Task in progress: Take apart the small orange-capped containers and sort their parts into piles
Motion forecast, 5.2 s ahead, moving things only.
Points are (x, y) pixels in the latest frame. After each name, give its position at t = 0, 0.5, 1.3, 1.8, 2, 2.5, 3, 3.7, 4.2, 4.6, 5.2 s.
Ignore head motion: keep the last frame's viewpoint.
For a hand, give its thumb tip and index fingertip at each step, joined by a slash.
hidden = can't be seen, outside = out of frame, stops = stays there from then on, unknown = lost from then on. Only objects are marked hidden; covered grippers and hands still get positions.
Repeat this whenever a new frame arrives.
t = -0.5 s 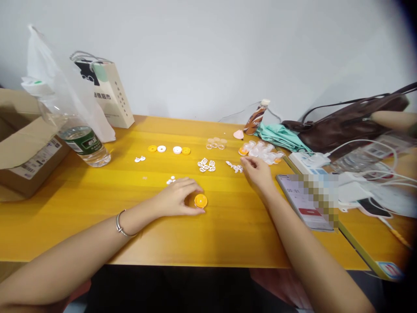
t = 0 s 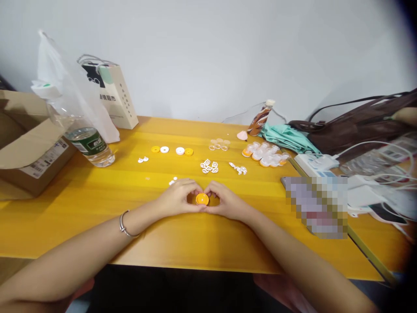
orange-slice patterned cap: (202, 199) (176, 157) stops
left hand: (205, 207)/(202, 198) (180, 161)/(178, 156) (203, 201)/(204, 200) (203, 201)/(198, 201) (199, 201)/(196, 201) (176, 177)/(177, 178) (192, 188)/(192, 187) (206, 200)/(206, 199) (206, 199)/(205, 198) (207, 197)/(202, 197) (176, 176)/(172, 177)

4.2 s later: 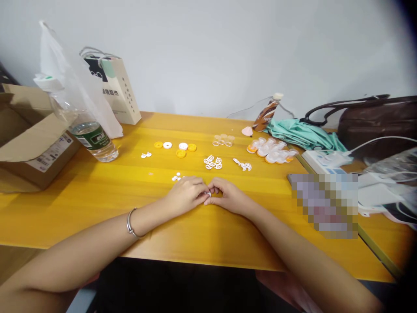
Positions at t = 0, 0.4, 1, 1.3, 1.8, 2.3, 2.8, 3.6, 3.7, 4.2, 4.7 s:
left hand: (210, 195)/(208, 194) (210, 193)/(205, 193) (179, 172)/(175, 173) (190, 183)/(187, 180) (202, 192)/(200, 192) (202, 194)/(203, 193) (205, 194)/(205, 192) (197, 177)/(195, 177) (187, 166)/(185, 166) (147, 171)/(148, 173) (166, 161)/(166, 162)

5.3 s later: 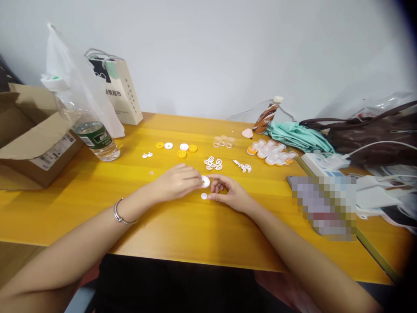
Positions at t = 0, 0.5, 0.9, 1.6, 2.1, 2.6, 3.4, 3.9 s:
white plastic disc with center hole: (205, 182) (169, 145) stops
small white round plug: (204, 197) (204, 197) (204, 197) hidden hidden (145, 152) stops
small round orange-capped container: hidden hidden (284, 160) (280, 157) (278, 158) (236, 177) (208, 198) (200, 231)
clear plastic cover: hidden hidden hidden hidden hidden (240, 173) (208, 191) (199, 213)
left hand: (198, 184)/(199, 184) (166, 146)/(167, 149) (171, 146)/(172, 147) (201, 198)/(208, 198) (177, 160)/(182, 161) (139, 150)/(143, 152) (192, 194)/(196, 180) (207, 221)/(204, 209)
right hand: (207, 197)/(205, 181) (208, 191)/(206, 188) (209, 191)/(207, 187) (273, 156)/(279, 151) (270, 159)/(276, 155) (237, 174)/(241, 166) (202, 206)/(208, 195) (200, 224)/(203, 212)

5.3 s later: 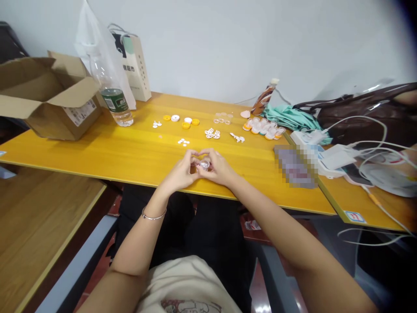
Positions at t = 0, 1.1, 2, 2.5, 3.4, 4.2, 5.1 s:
clear plastic cover: (205, 163) (201, 161) (201, 159) (227, 120) stops
right hand: (197, 168)/(199, 153) (198, 167)/(199, 154) (195, 167)/(198, 159) (227, 124)/(229, 118) (206, 146)/(205, 144) (198, 163)/(197, 164) (199, 162)/(196, 163)

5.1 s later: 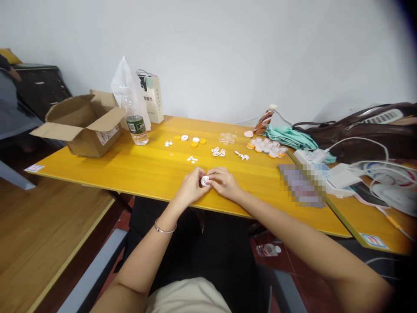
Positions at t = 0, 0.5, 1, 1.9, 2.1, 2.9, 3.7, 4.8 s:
white slotted plastic insert: (205, 179) (211, 167) (208, 175) (210, 177) (210, 178) (202, 174) (197, 170) (218, 149)
small white plastic stem: hidden hidden hidden hidden hidden (206, 176) (212, 164) (213, 167)
left hand: (211, 185)/(206, 177) (214, 188)/(208, 177) (208, 178)/(213, 171) (207, 180)/(211, 173) (207, 181)/(211, 174) (205, 178)/(203, 172) (201, 174)/(200, 170) (217, 150)/(219, 151)
right hand: (207, 178)/(205, 179) (209, 171)/(210, 170) (209, 177)/(208, 179) (209, 174)/(207, 175) (209, 175)/(207, 176) (208, 179)/(208, 179) (213, 168)/(214, 168) (214, 171)/(214, 171)

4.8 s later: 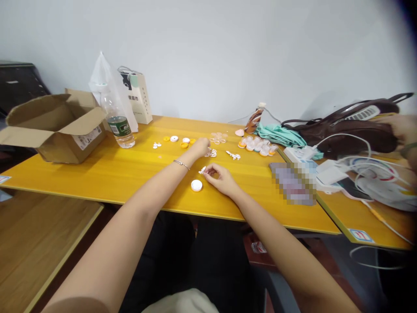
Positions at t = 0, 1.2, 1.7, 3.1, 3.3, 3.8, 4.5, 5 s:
small round orange-capped container: (197, 185) (197, 185) (197, 185) (197, 185) (197, 185) (197, 185) (197, 180) (197, 173)
small white plastic stem: (203, 170) (203, 168) (210, 161) (218, 146) (242, 151) (239, 155) stops
tiny white plastic cap: (200, 172) (201, 164) (189, 155) hidden hidden hidden hidden hidden
left hand: (208, 151)/(210, 152) (201, 168)/(203, 166) (193, 158)/(193, 158) (195, 160)/(195, 159) (195, 158)/(194, 160) (195, 161)/(194, 163) (197, 187)/(201, 179) (196, 178)/(197, 172)
right hand: (204, 173)/(205, 174) (203, 172)/(204, 172) (211, 163)/(215, 164) (220, 146)/(218, 147) (241, 147)/(239, 150) (241, 152)/(238, 153) (210, 159)/(214, 159) (195, 182)/(200, 174)

